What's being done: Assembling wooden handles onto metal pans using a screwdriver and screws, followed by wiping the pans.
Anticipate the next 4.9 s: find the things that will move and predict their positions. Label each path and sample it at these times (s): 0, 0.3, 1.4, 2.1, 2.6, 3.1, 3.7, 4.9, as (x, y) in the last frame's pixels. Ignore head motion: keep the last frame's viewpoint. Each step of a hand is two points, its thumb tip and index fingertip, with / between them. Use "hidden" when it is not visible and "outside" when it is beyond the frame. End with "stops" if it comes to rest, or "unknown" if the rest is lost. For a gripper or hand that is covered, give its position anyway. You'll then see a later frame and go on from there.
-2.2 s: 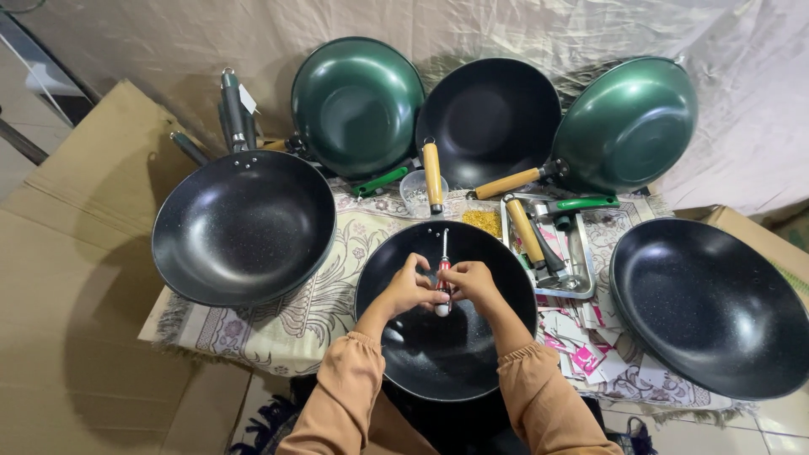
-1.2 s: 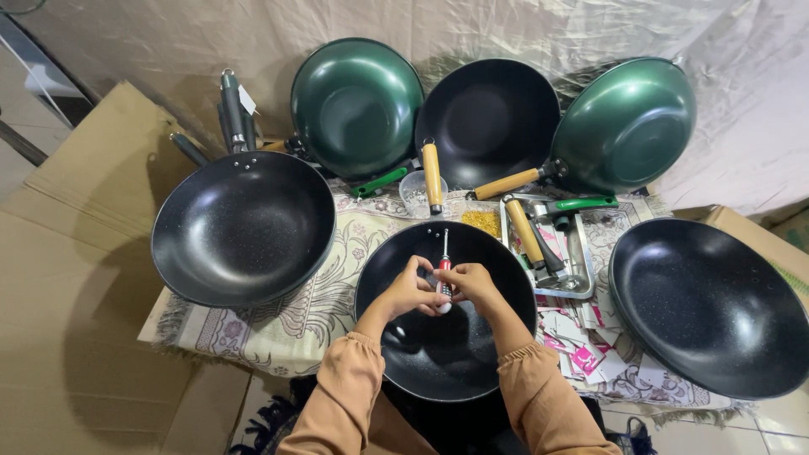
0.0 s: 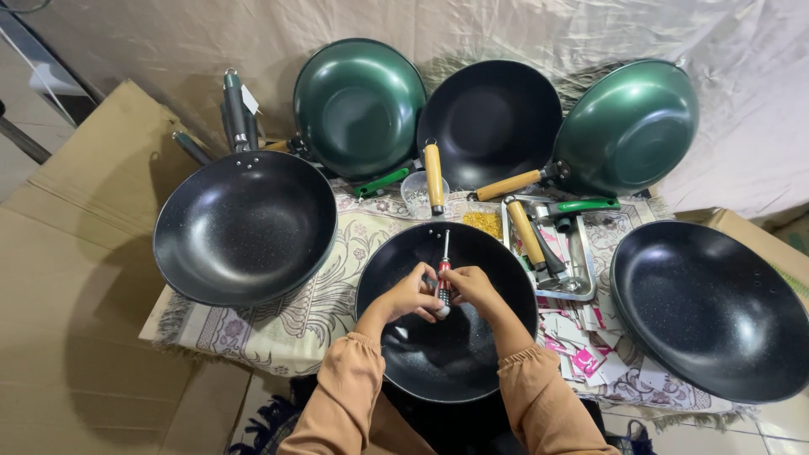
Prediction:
red-handled screwdriver: (445, 274) (446, 275) (447, 273) (446, 273) (446, 274) (446, 274) (442, 283) (523, 251)
left hand: (444, 303)/(434, 276) (445, 301)/(432, 276) (445, 298)/(433, 278) (445, 301)/(433, 274) (446, 303)/(432, 275) (446, 300)/(433, 276) (446, 313)/(435, 289) (518, 255)/(519, 235)
right hand: (440, 274)/(445, 286) (438, 273)/(449, 286) (439, 269)/(448, 283) (441, 266)/(446, 280) (439, 270)/(448, 282) (440, 271)/(448, 283) (436, 284)/(445, 289) (517, 254)/(527, 261)

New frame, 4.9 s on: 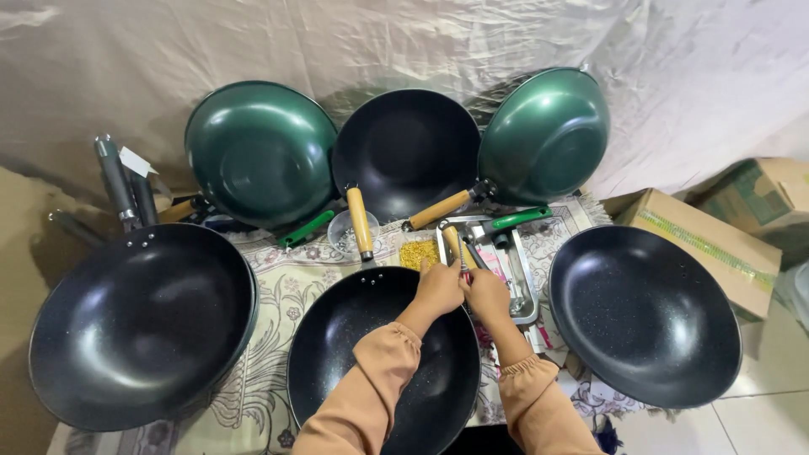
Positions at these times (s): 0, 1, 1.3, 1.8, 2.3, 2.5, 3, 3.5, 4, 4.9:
black wok with wooden handle: (383, 361) (367, 375) (354, 373) (347, 366) (345, 360) stops
left hand: (459, 284)/(457, 261) (459, 326)/(455, 296) (457, 373)/(459, 343) (448, 369)/(453, 354) (438, 363)/(443, 357) (434, 351)/(439, 346) (408, 261)/(414, 259) (409, 261)/(408, 259) (417, 253)/(417, 248) (428, 251)/(426, 249)
right hand: (459, 280)/(471, 283) (462, 293)/(465, 290) (460, 290)/(461, 285) (461, 287)/(450, 268) (467, 311)/(459, 296) (463, 321)/(461, 304) (427, 256)/(426, 254) (421, 252)/(424, 254) (425, 248)/(426, 246) (428, 254)/(430, 248)

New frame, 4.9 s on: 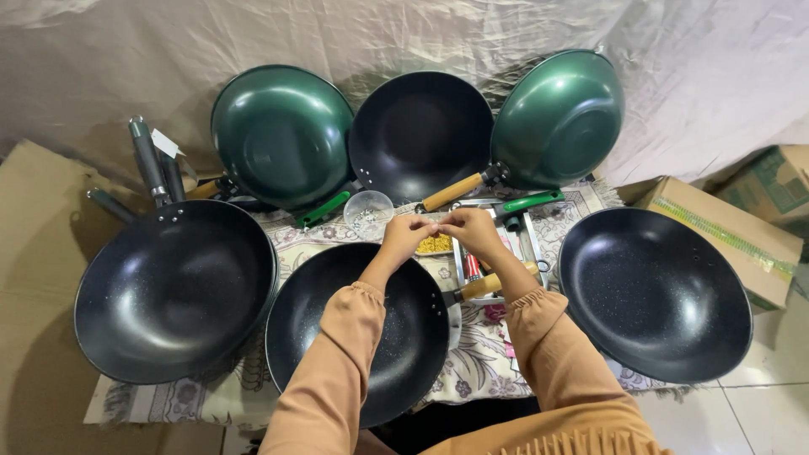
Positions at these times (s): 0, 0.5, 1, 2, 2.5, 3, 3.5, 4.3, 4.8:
left hand: (437, 228)/(436, 227) (435, 239)/(434, 243) (430, 242)/(427, 245) (415, 227)/(414, 229) (417, 238)/(419, 236) (432, 219)/(430, 219) (429, 220)/(429, 226) (414, 231)/(409, 237) (420, 234)/(421, 227)
right hand: (438, 231)/(440, 225) (459, 231)/(462, 226) (457, 240)/(458, 232) (428, 232)/(428, 228) (435, 226)/(437, 227) (437, 213)/(438, 213) (444, 214)/(445, 217) (434, 237)/(437, 237) (431, 234)/(437, 234)

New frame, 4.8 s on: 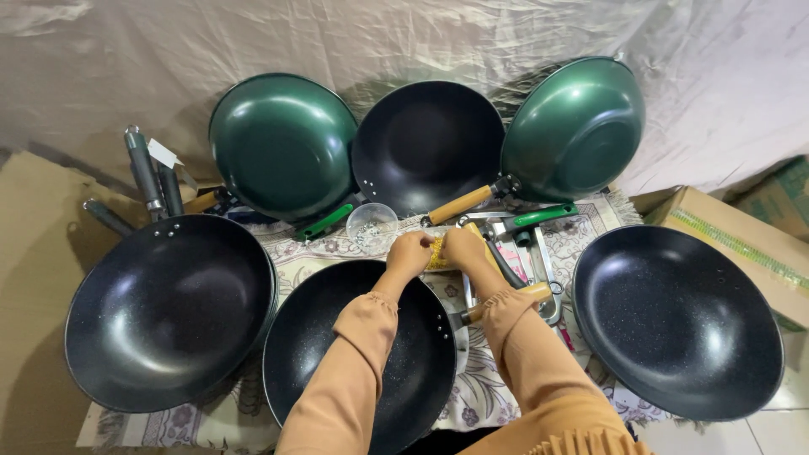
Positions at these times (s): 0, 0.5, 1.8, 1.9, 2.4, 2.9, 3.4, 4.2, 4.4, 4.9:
left hand: (430, 253)/(431, 245) (442, 245)/(441, 240) (451, 260)/(450, 258) (449, 264)/(447, 261) (454, 267)/(449, 270) (488, 289)/(488, 289) (476, 274)/(479, 279) (513, 310)/(511, 312) stops
right hand: (442, 252)/(447, 252) (450, 235)/(450, 234) (468, 230)/(465, 232) (473, 232)/(470, 234) (496, 257)/(496, 256) (488, 298)/(484, 278) (512, 311)/(508, 304) (528, 343)/(528, 324) (534, 336)/(532, 329) (532, 344)/(531, 325)

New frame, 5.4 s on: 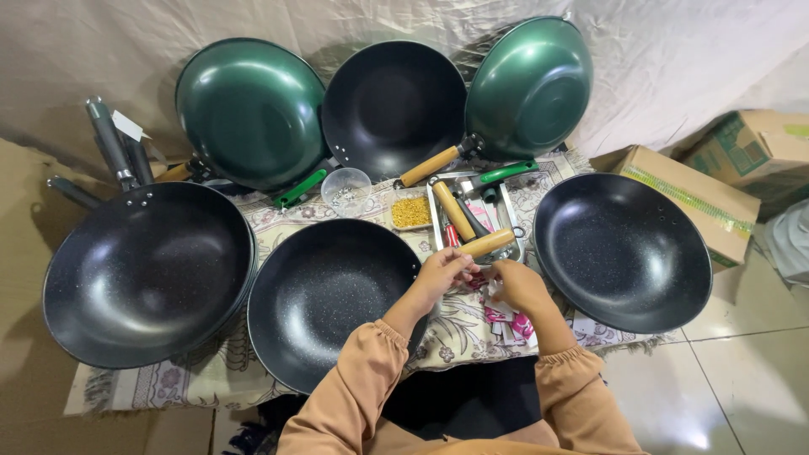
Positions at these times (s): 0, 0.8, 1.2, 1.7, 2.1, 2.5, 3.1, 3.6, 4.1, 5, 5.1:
green and black paper tag: (485, 279) (471, 243) (452, 239) (401, 224) (397, 232) (374, 232) (373, 235) (399, 244) (411, 252) (412, 260) (410, 261)
left hand: (470, 257)/(469, 260) (466, 261)/(463, 261) (456, 256)/(451, 259) (411, 236)/(409, 239) (407, 245)/(404, 248) (387, 244)/(384, 248) (386, 245)/(383, 250) (404, 257)/(405, 254) (413, 264)/(404, 247) (420, 274)/(413, 254) (421, 274)/(411, 254)
right hand: (496, 300)/(494, 280) (470, 253)/(470, 226) (456, 244)/(457, 233) (413, 268)/(410, 262) (402, 274)/(405, 246) (412, 264)/(406, 264) (444, 248)/(445, 245) (465, 234)/(474, 241) (432, 249)/(435, 245) (422, 256)/(424, 248) (422, 258)/(425, 247)

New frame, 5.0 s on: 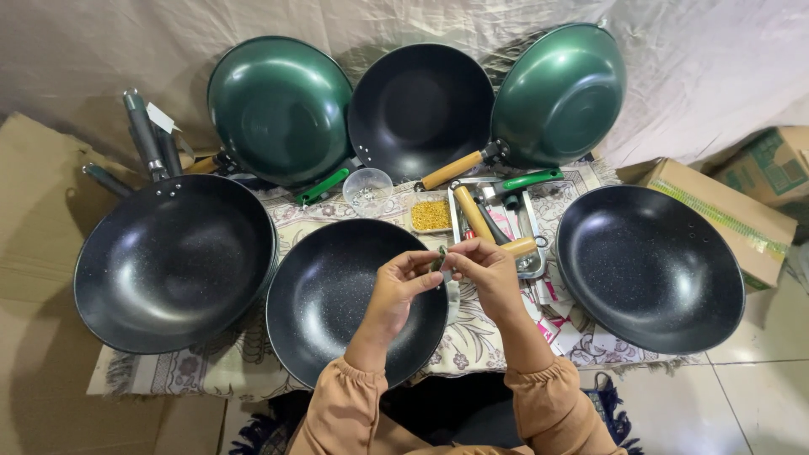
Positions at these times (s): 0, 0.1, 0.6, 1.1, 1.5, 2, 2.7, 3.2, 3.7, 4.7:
green and black paper tag: (439, 260) (436, 261) (432, 266) (435, 270) (436, 271) (437, 270) (438, 271) (438, 281) (419, 265) (420, 265)
left hand: (447, 275)/(440, 255) (447, 275)/(438, 255) (433, 264)/(424, 247) (437, 267)/(433, 252) (435, 266)/(430, 253) (436, 265)/(430, 253) (431, 260)/(434, 252) (430, 263)/(421, 255) (405, 252)/(388, 253) (440, 256)/(427, 252)
right hand: (449, 258)/(451, 249) (448, 259)/(451, 249) (448, 259)/(453, 242) (444, 263)/(441, 262) (446, 255)/(441, 252) (445, 256)/(442, 253) (447, 258)/(443, 255) (440, 263)/(436, 259) (441, 269)/(438, 262) (442, 266)/(442, 253)

